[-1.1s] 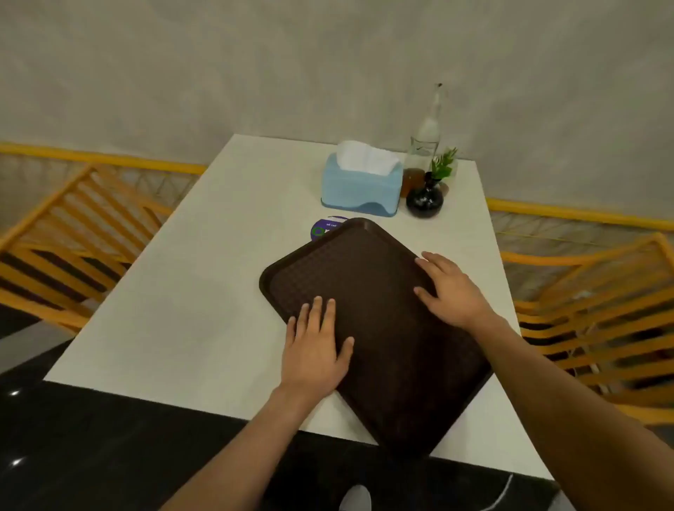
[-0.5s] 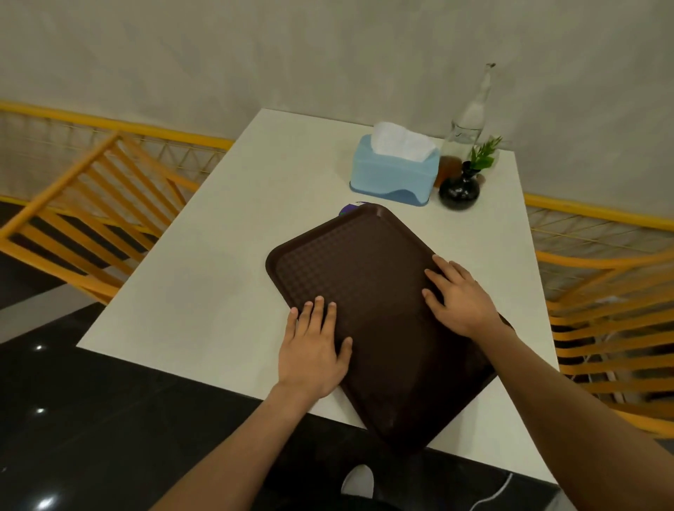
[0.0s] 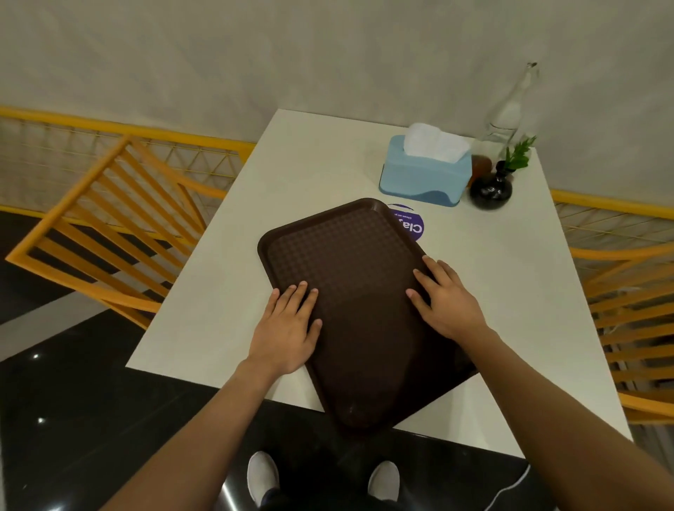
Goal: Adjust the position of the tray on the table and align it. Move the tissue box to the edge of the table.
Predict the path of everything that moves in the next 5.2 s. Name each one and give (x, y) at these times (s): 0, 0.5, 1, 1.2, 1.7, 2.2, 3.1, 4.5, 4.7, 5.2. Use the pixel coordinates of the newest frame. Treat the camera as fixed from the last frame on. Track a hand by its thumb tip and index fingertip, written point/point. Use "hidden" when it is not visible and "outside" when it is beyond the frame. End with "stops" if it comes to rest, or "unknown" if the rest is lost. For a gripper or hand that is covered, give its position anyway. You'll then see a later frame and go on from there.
dark brown tray: (363, 303) (313, 287) (305, 275) (303, 261) (281, 256) (281, 265) (281, 263) (284, 245) stops
left hand: (319, 316)/(313, 287) (257, 275)/(249, 249) (247, 275)/(235, 248) (237, 255)/(230, 231) (209, 248)/(210, 223) (213, 255)/(213, 229) (215, 251)/(214, 224) (412, 183)/(388, 149) (412, 184)/(394, 158) (403, 177)/(391, 159)
right hand: (410, 290)/(417, 271) (359, 284)/(376, 271) (350, 278)/(380, 250) (347, 267)/(379, 245) (322, 272)/(358, 249) (323, 283)/(360, 259) (323, 278)/(360, 255) (445, 187)/(469, 169) (441, 193)/(464, 173) (439, 192)/(463, 174)

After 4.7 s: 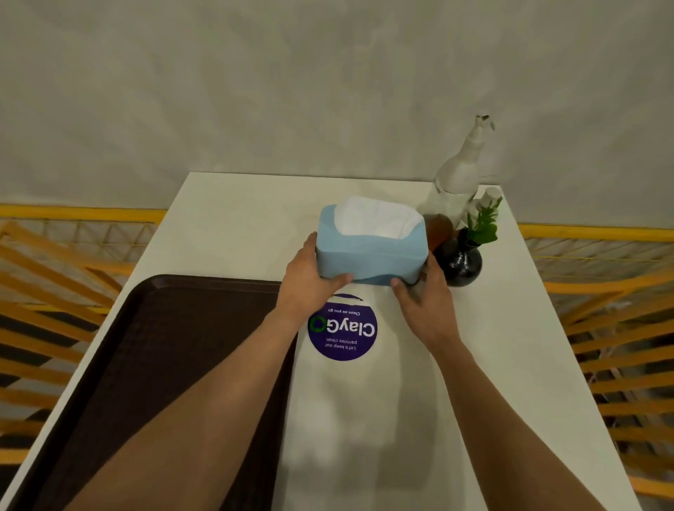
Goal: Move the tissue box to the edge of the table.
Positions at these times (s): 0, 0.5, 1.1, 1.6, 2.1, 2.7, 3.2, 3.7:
light blue tissue box: (372, 244) (370, 242) (283, 218) (188, 216) (188, 224) (206, 188) (216, 175) (220, 173)
left hand: (353, 274)/(327, 238) (341, 265)/(324, 240) (251, 242)/(233, 214) (152, 240)/(138, 213) (158, 248)/(140, 218) (183, 211)/(165, 184) (191, 201)/(175, 181) (193, 198)/(180, 187)
right hand: (393, 279)/(419, 248) (391, 275)/(418, 247) (304, 250)/(331, 221) (208, 245)/(238, 218) (204, 249)/(235, 221) (216, 206)/(244, 180) (232, 199)/(253, 172) (240, 194)/(259, 173)

